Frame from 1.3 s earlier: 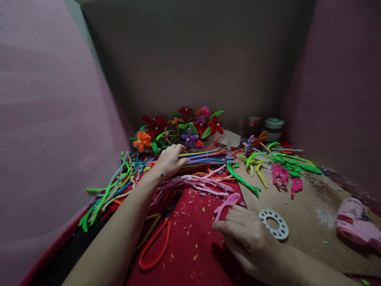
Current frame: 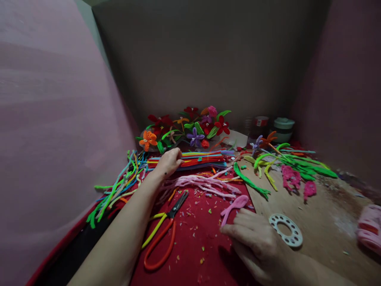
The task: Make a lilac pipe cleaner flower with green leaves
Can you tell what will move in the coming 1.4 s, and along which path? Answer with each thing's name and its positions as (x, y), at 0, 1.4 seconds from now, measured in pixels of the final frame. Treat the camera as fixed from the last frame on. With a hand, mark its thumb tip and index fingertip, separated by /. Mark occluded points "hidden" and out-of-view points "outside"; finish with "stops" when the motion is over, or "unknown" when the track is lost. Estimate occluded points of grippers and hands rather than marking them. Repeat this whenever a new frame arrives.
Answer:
left hand: (182, 160)/(181, 159) (184, 169)/(187, 159)

